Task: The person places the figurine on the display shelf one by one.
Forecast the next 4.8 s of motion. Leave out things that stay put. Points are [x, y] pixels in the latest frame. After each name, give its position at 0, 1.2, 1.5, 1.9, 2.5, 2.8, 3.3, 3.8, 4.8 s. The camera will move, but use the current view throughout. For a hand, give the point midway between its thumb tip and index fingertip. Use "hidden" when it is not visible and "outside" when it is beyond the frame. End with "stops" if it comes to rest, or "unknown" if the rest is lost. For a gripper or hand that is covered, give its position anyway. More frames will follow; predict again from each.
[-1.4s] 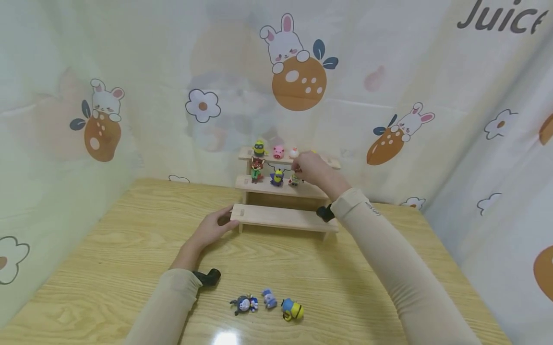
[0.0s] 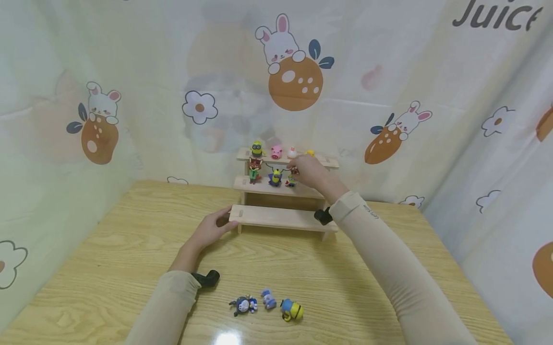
yellow minion figurine in blue overalls: [291, 310] [291, 310] [289, 307] [289, 301] [290, 263] [291, 263] [288, 259] [294, 252] [296, 253]
right hand: [298, 172] [289, 298] [293, 311] [296, 303] [294, 259] [298, 263] [299, 257] [300, 247] [302, 251]

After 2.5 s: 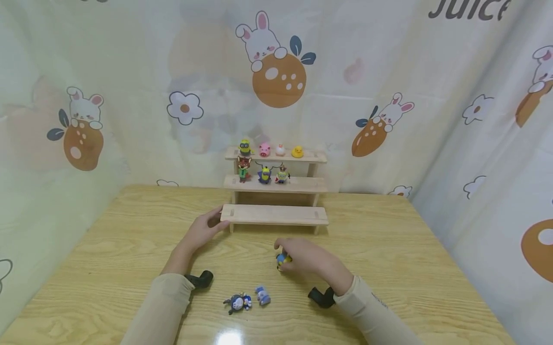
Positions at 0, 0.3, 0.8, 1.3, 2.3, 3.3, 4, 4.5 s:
yellow minion figurine in blue overalls: [283, 259] [284, 259] [281, 255] [287, 248] [288, 249] [288, 248] [294, 234] [305, 185]
right hand: [286, 255] [289, 258] [291, 252] [292, 243] [293, 247] [294, 246] [299, 233] [310, 185]

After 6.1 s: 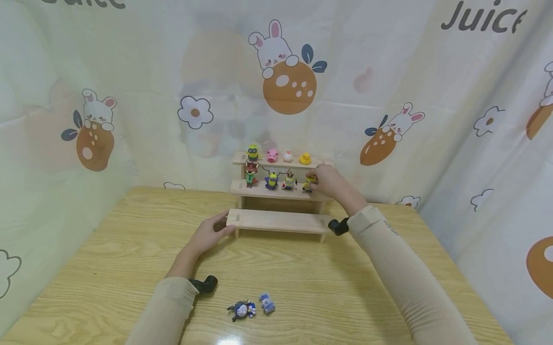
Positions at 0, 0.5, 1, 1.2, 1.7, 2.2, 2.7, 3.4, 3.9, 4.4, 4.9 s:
gray rabbit figurine in dark blue: [242, 310] [242, 310] [242, 310] [242, 310] [242, 310] [242, 310] [242, 310] [237, 311] [243, 289] [252, 263] [257, 256]
right hand: [315, 181] [315, 181] [317, 179] [317, 180] [315, 191] [301, 203] [249, 259] [240, 314] [243, 287] [253, 256] [259, 249]

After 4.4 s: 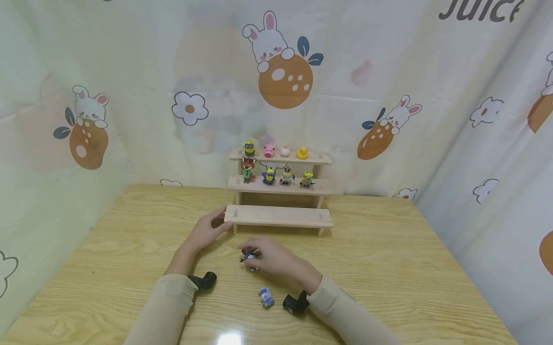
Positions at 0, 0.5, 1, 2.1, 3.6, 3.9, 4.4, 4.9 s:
gray rabbit figurine in dark blue: [251, 259] [255, 252] [258, 247] [259, 249] [243, 207] stops
right hand: [251, 252] [257, 244] [262, 246] [266, 244] [252, 202] [252, 202] [254, 201] [258, 270]

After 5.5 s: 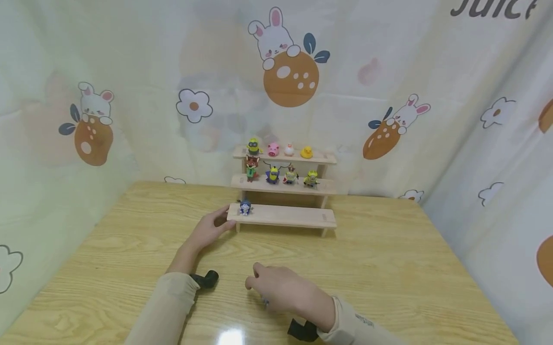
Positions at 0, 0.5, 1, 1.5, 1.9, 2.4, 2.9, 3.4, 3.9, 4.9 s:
small light blue figurine: [266, 303] [267, 274] [266, 257] [265, 257] [268, 254] [274, 250] [273, 249] [274, 248] [273, 240] [262, 207]
right hand: [267, 297] [270, 268] [271, 251] [271, 252] [276, 249] [282, 249] [277, 248] [279, 247] [278, 237] [269, 204]

